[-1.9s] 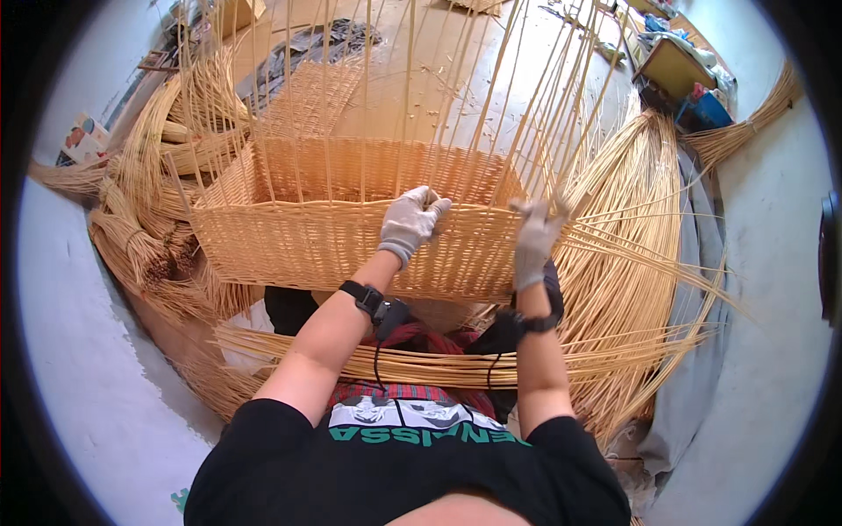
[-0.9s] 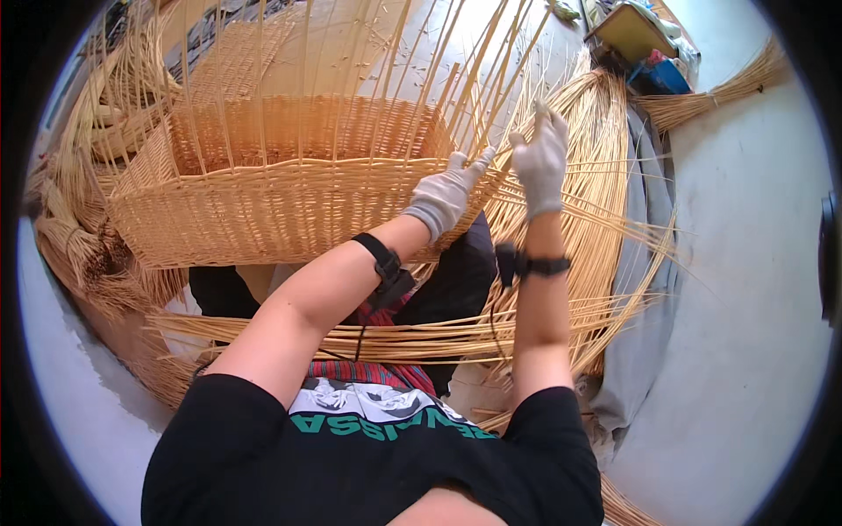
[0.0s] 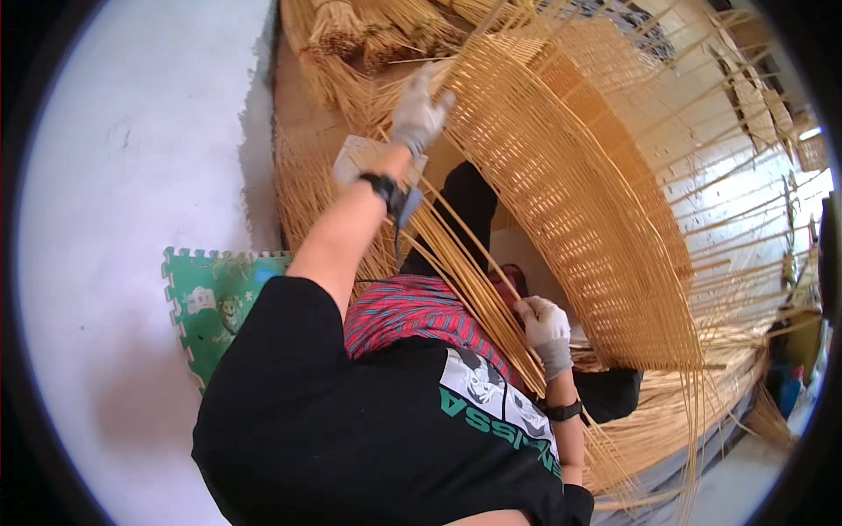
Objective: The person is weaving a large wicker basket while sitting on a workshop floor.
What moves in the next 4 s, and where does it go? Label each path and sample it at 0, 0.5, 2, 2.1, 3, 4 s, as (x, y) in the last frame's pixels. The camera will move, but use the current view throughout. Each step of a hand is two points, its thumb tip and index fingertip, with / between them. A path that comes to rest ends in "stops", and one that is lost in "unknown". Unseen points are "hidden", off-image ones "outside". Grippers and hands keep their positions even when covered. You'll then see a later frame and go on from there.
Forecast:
large rectangular wicker basket: (579, 197) (580, 199) (587, 124) (587, 124) (584, 129) (577, 163)
long willow strand: (524, 305) (535, 308) (419, 115) (413, 119) (588, 145) (590, 145)
left hand: (455, 96)/(435, 66) (454, 60)/(456, 61) (463, 20)/(479, 17) (465, 3)/(480, 6) outside/(488, 26) (497, 59)/(480, 43)
right hand: (520, 304)/(520, 306) (528, 305)/(533, 304) (396, 110)/(398, 97) (391, 113)/(394, 98) (574, 137)/(582, 147) (594, 140)/(591, 130)

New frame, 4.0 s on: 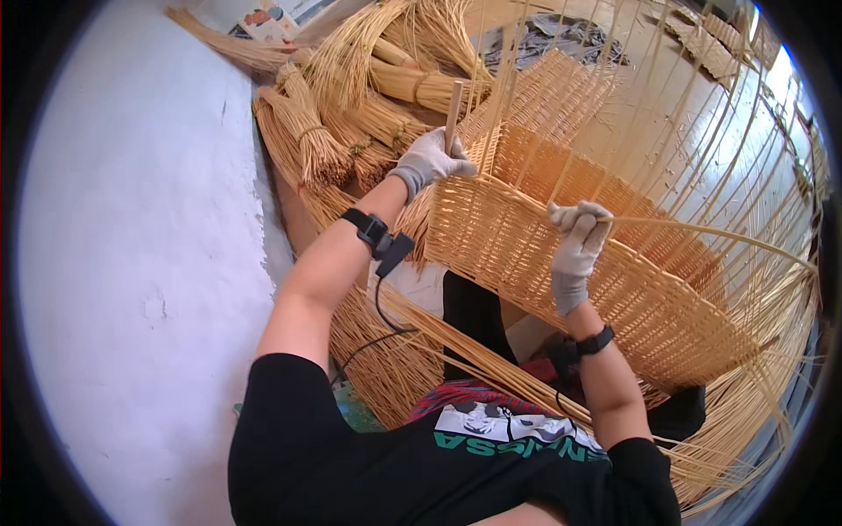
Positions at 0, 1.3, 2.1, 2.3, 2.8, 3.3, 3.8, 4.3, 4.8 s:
large rectangular wicker basket: (579, 250) (599, 250) (596, 252) (600, 260) (608, 270) (617, 272) stops
long willow strand: (585, 218) (613, 254) (673, 279) (688, 292) (718, 235) (724, 320) (735, 328) (764, 282) (761, 346)
left hand: (477, 165)/(456, 154) (554, 181)/(517, 177) (595, 216)/(575, 224) (615, 203)/(609, 170) (640, 245)/(631, 250) (681, 275)/(673, 269) (679, 263)/(681, 245) (712, 291)/(701, 297) (731, 324)/(729, 305)
right hand: (588, 216)/(582, 207) (635, 244)/(630, 235) (685, 257)/(698, 248) (683, 287)/(687, 290) (722, 228)/(739, 205) (720, 306)/(731, 310) (728, 325)/(735, 319) (766, 281)/(779, 265) (763, 332)/(770, 328)

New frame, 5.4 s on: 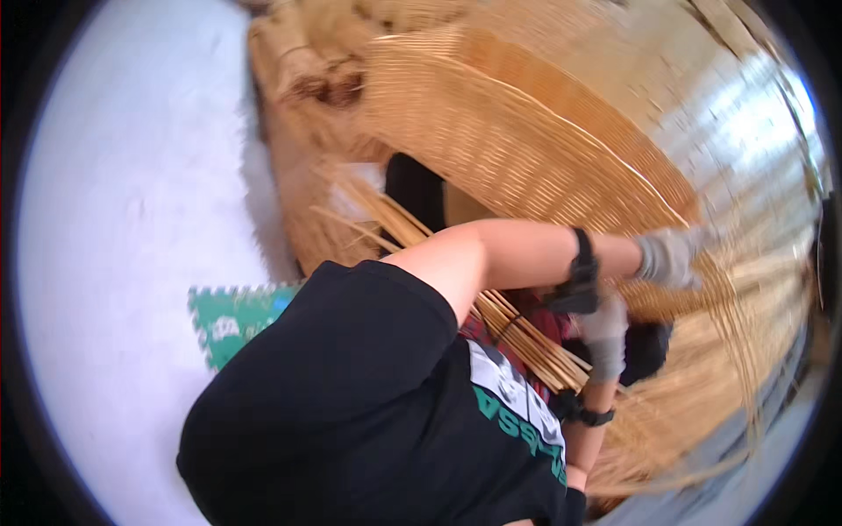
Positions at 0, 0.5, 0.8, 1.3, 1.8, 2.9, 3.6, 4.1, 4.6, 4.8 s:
large rectangular wicker basket: (553, 151) (544, 150) (544, 150) (544, 150) (539, 137) (555, 143) (555, 155) stops
long willow strand: hidden (488, 283) (469, 271) (475, 205) (570, 119) (584, 34) (533, 115) (581, 60) (597, 134) (615, 137)
left hand: (694, 276)/(709, 239) (368, 175)/(372, 169) (376, 205)/(381, 200) (425, 177)/(425, 165) (398, 54)/(403, 37) (452, 58)/(457, 61) (461, 51)/(442, 63) (501, 77)/(488, 85) (512, 71)/(491, 51) (494, 23)/(484, 16)
right hand: (576, 289)/(581, 275) (486, 284)/(488, 274) (456, 280)/(457, 269) (448, 196)/(469, 169) (578, 111)/(581, 117) (563, 20)/(569, 25) (552, 96)/(538, 89) (561, 49)/(579, 39) (602, 132)/(590, 126) (616, 133)/(616, 133)

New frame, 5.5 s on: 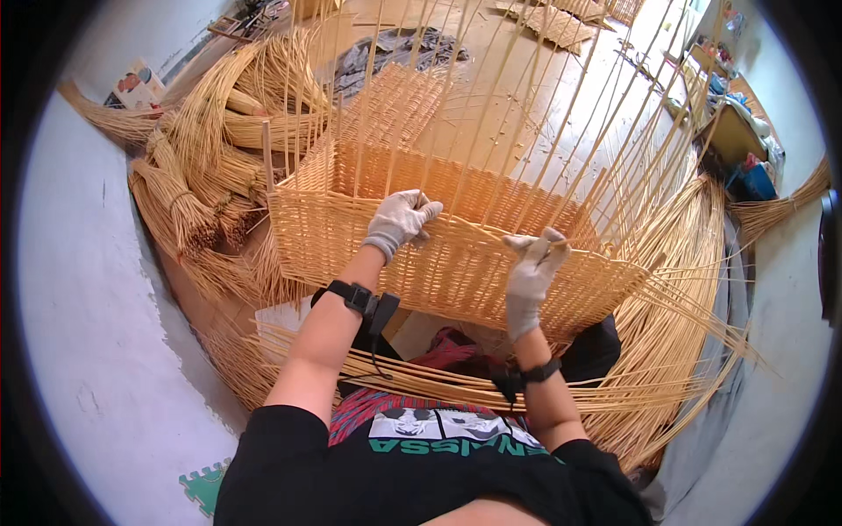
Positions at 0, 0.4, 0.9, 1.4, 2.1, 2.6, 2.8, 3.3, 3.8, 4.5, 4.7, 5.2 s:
large rectangular wicker basket: (445, 239) (455, 240) (477, 246) (476, 248) (493, 250) (508, 253) (500, 245) (530, 258) (532, 261) (462, 260) (447, 245) (447, 245)
long willow strand: (539, 243) (568, 206) (599, 254) (625, 217) (643, 205) (677, 277) (660, 198) (680, 264) (668, 267) hidden hidden hidden
left hand: (440, 205)/(430, 215) (498, 219)/(490, 227) (508, 205)/(499, 178) (551, 228)/(543, 235) (591, 234)/(581, 244) (623, 241)/(621, 234) (623, 247)/(616, 253) (629, 273)/(659, 250) (634, 251)/(636, 244) (536, 234)/(554, 230) (302, 273)/(315, 263) (263, 354)/(264, 346)
right hand: (537, 224)/(547, 211) (554, 195)/(568, 183) (593, 254)/(601, 251) (619, 207)/(632, 191) (638, 209)/(659, 186) (671, 270)/(677, 269) (653, 206)/(661, 193) (683, 250)/(680, 246) (669, 247)/(673, 234) (653, 248)/(659, 242) (518, 308)/(515, 300) (413, 391)/(405, 383)

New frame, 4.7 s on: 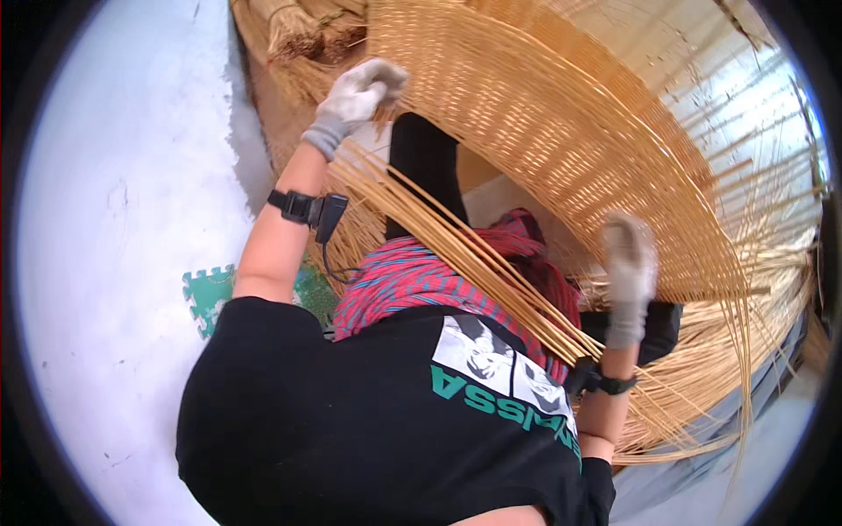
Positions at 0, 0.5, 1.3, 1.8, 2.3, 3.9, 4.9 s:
large rectangular wicker basket: (572, 145) (572, 145) (572, 145) (572, 145) (554, 121) (560, 131) (564, 129)
long willow strand: hidden (461, 244) (420, 134) (282, 154) (318, 127) outside (587, 87)
left hand: (386, 85)/(406, 78) (315, 166)/(319, 158) (338, 93)/(332, 76) (315, 13)/outside (358, 29)/(374, 2) (399, 13)/(387, 4) (455, 21)/(452, 23)
right hand: (611, 236)/(613, 225) (454, 263)/(451, 250) (446, 108)/(410, 100) (238, 138)/(252, 127) (248, 95)/(263, 91) unknown

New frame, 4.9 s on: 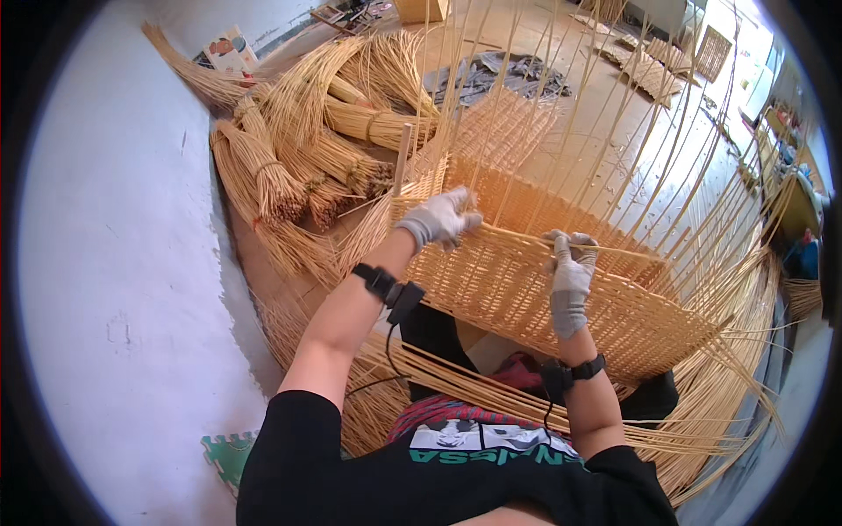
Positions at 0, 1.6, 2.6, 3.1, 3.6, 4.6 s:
large rectangular wicker basket: (539, 270) (543, 272) (547, 270) (539, 272) (556, 275) (559, 279)
long willow strand: (572, 245) (639, 287) (680, 252) (681, 325) (703, 327) hidden
left hand: (472, 208)/(466, 207) (556, 214)/(546, 193) (629, 264)/(617, 271) (653, 270)/(649, 252) (663, 278)/(656, 268) (601, 262)/(608, 241)
right hand: (560, 238)/(573, 234) (626, 283)/(634, 279) (671, 249)/(680, 238) (681, 326)/(682, 324) (701, 324)/(704, 316) (534, 347)/(526, 343)

